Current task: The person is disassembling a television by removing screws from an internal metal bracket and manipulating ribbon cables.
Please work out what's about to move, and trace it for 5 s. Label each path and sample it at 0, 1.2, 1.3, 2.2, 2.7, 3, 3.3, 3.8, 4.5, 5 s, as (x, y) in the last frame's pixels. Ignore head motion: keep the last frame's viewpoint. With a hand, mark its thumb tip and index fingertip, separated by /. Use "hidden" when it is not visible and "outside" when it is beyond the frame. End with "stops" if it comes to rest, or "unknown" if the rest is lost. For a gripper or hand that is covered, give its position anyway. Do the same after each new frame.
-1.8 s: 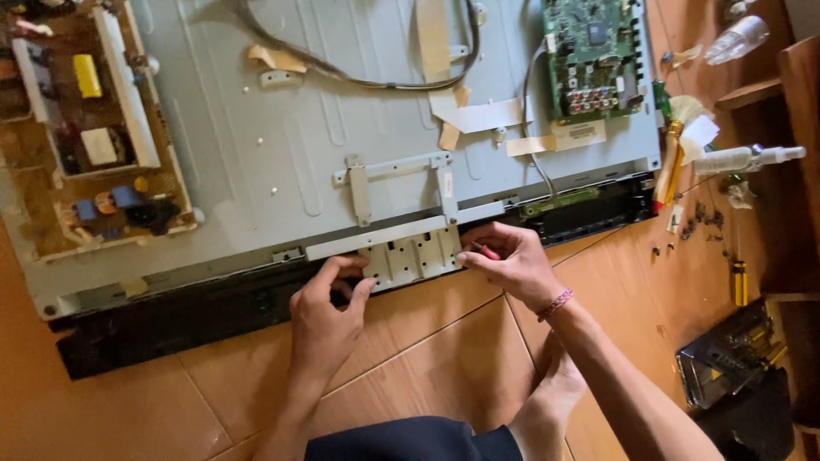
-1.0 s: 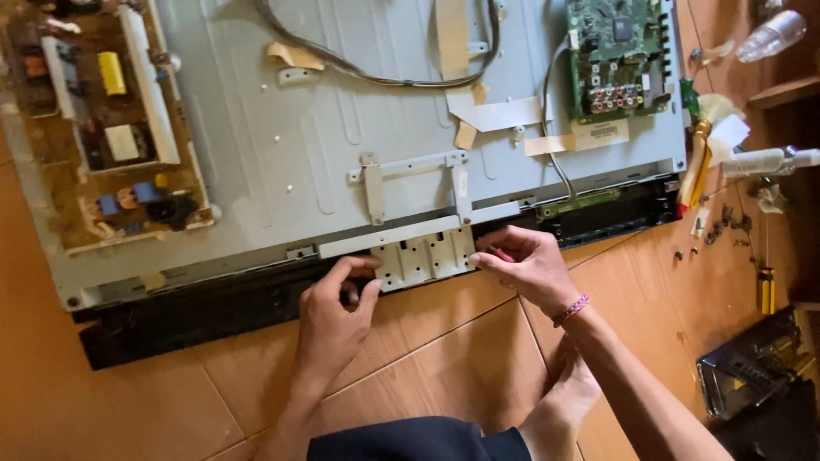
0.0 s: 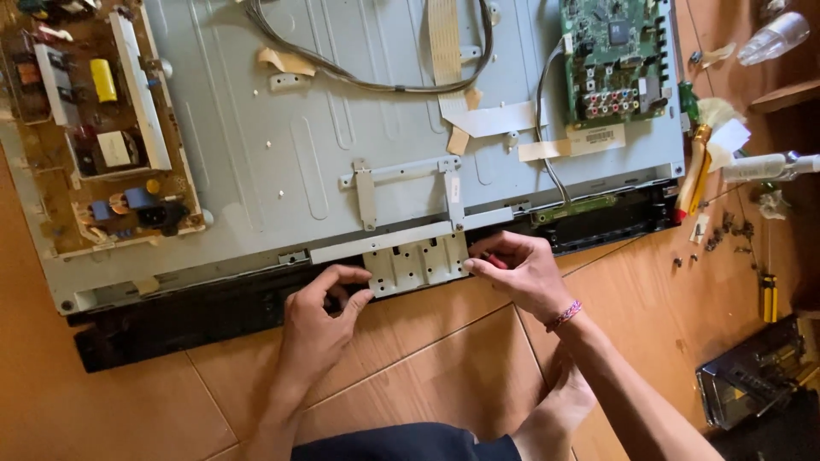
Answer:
small red-handled screwdriver: (495, 261) (496, 256) (496, 252) (495, 253) (498, 254) (499, 255) (502, 254) (515, 258) (517, 261) (511, 265)
right hand: (469, 266)/(470, 260) (473, 256)/(477, 240) (473, 256)/(476, 241) (469, 257)/(475, 242) (469, 258)/(474, 246) (469, 259)/(475, 247) (472, 256)/(477, 243) (492, 250)/(493, 234) (494, 249)/(492, 234) (482, 258)/(482, 242)

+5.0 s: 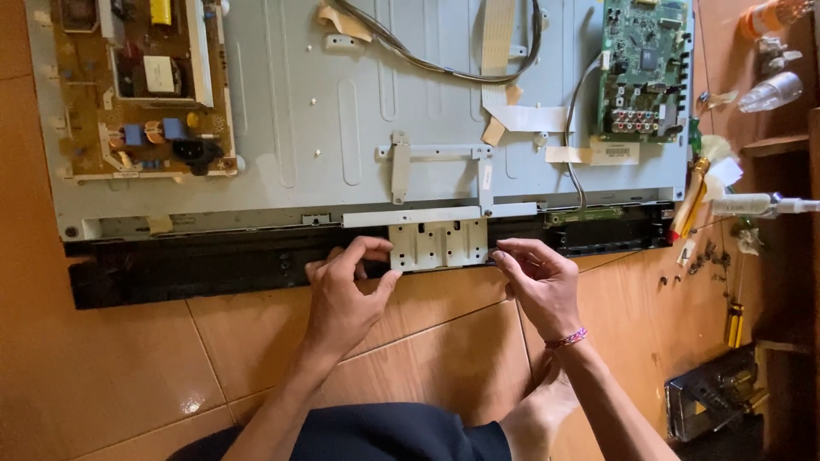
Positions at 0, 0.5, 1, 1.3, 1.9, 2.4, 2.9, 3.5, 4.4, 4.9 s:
small red-handled screwdriver: (525, 265) (517, 273) (517, 271) (513, 270) (524, 265) (523, 268) (493, 270) (429, 280) (424, 282) (464, 273)
small dark screw: hidden (489, 261) (488, 258) (487, 258) hidden hidden (461, 262) (397, 278) (393, 282) hidden
left hand: (397, 277)/(392, 251) (392, 281)/(392, 250) (393, 274)/(393, 253) (393, 274)/(395, 254) (398, 269)/(394, 250) (396, 273)/(390, 245) (389, 276)/(395, 244) (382, 277)/(394, 252) (373, 278)/(390, 249) (398, 280)/(400, 275)
right hand: (499, 256)/(500, 241) (491, 268)/(490, 257) (493, 265)/(489, 255) (492, 263)/(488, 254) (496, 257)/(495, 244) (498, 260)/(498, 247) (463, 261)/(461, 256) (410, 277)/(403, 280) (419, 280)/(406, 288) (446, 276)/(430, 245)

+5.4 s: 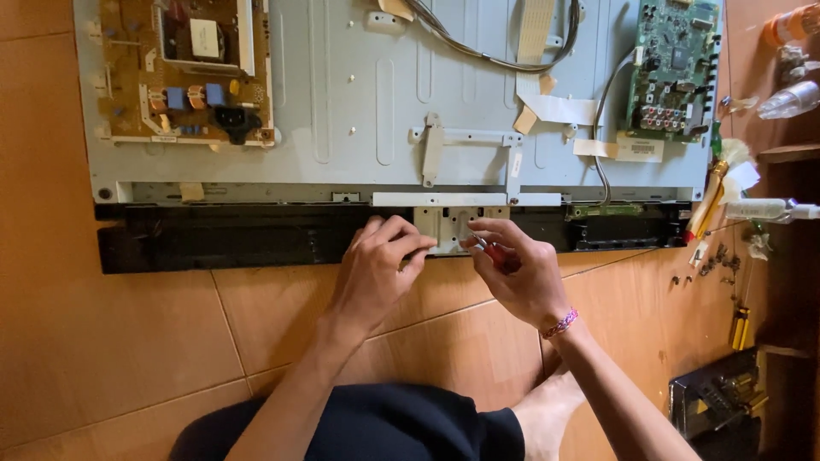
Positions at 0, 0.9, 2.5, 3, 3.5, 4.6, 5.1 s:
small red-handled screwdriver: (492, 251) (459, 254) (440, 240) (440, 240) (436, 240) (441, 245) hidden
left hand: (425, 251)/(430, 248) (423, 259)/(425, 222) unknown
right hand: (479, 251)/(468, 225) (462, 254)/(451, 248) (447, 240)/(455, 232) (454, 249)/(460, 234) (443, 245)/(447, 231) (456, 245)/(468, 249) (456, 240)/(445, 237)

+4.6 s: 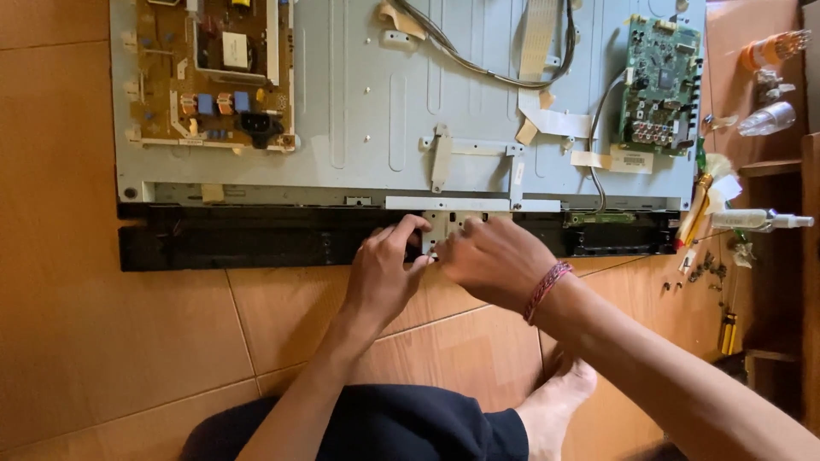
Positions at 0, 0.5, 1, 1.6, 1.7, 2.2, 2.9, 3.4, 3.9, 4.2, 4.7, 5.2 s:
left hand: (426, 263)/(430, 231) (424, 263)/(429, 230) (424, 263)/(430, 230) (422, 262)/(428, 232) (424, 260)/(428, 229) (423, 260)/(428, 229) (398, 252)/(414, 228) (395, 248)/(419, 225) (392, 253)/(415, 229) stops
right hand: (456, 251)/(467, 256) (456, 247)/(446, 245) (457, 245)/(449, 244) (458, 253)/(450, 255) (447, 256)/(454, 261) (460, 244)/(458, 251) (454, 248)/(464, 255) (453, 240)/(451, 241) (444, 240)/(437, 238) (439, 243)/(454, 238) (445, 258)/(451, 256) (448, 251)/(441, 250)

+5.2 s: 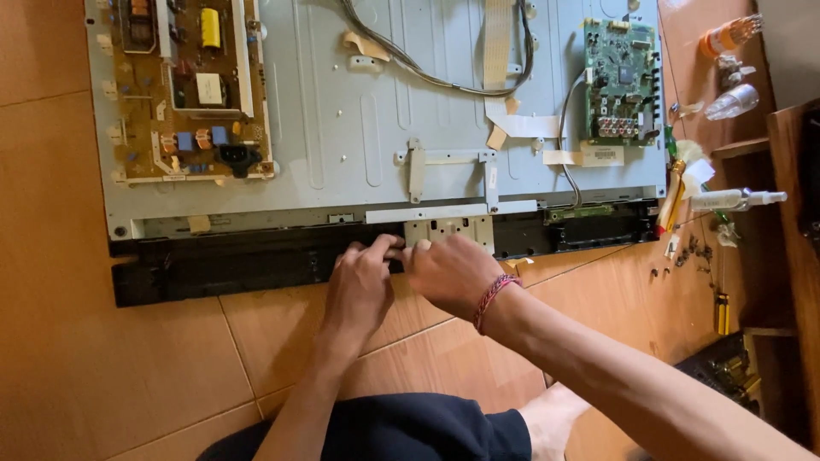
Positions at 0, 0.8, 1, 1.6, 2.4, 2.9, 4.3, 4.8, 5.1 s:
small red-handled screwdriver: hidden hidden hidden hidden hidden (677, 349) (684, 322) (667, 311) (660, 306)
left hand: (379, 269)/(399, 244) (379, 268)/(396, 242) (377, 268)/(393, 244) (401, 258)/(399, 238) (378, 259)/(374, 251) (499, 385)/(502, 377) (511, 390)/(509, 403) unknown
right hand: (433, 259)/(426, 259) (411, 270)/(421, 245) (416, 260)/(426, 241) (411, 281)/(419, 249) (597, 292)/(591, 287) (670, 335)/(669, 334) (680, 309)/(695, 295) (678, 310)/(699, 297) (677, 313)/(700, 301)

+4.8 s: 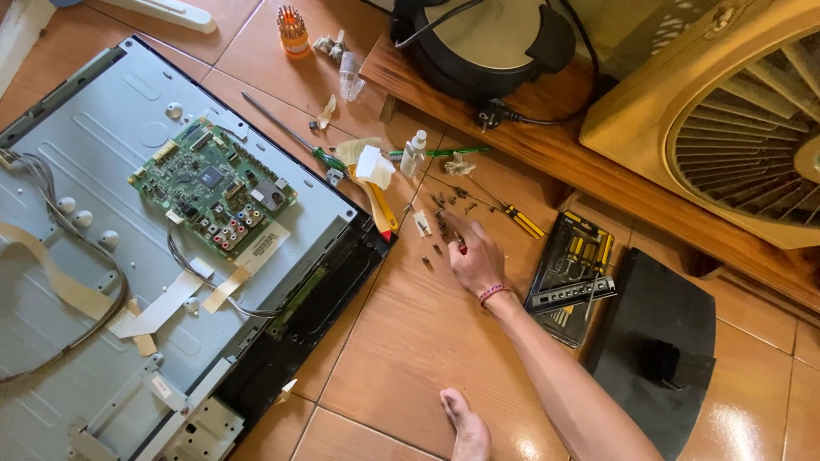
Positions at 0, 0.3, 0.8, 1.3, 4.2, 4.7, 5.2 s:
small red-handled screwdriver: (459, 242) (452, 242) (487, 231) (494, 230) (439, 258) (268, 366) (235, 410)
small dark screw: hidden hidden hidden hidden (410, 238) (232, 392) (221, 429)
right hand: (464, 233)/(468, 205) (467, 234)/(475, 203) (480, 233)/(485, 200) (477, 233)/(487, 205) (427, 256)/(420, 240) (250, 387)/(237, 388) (231, 424)/(216, 430)

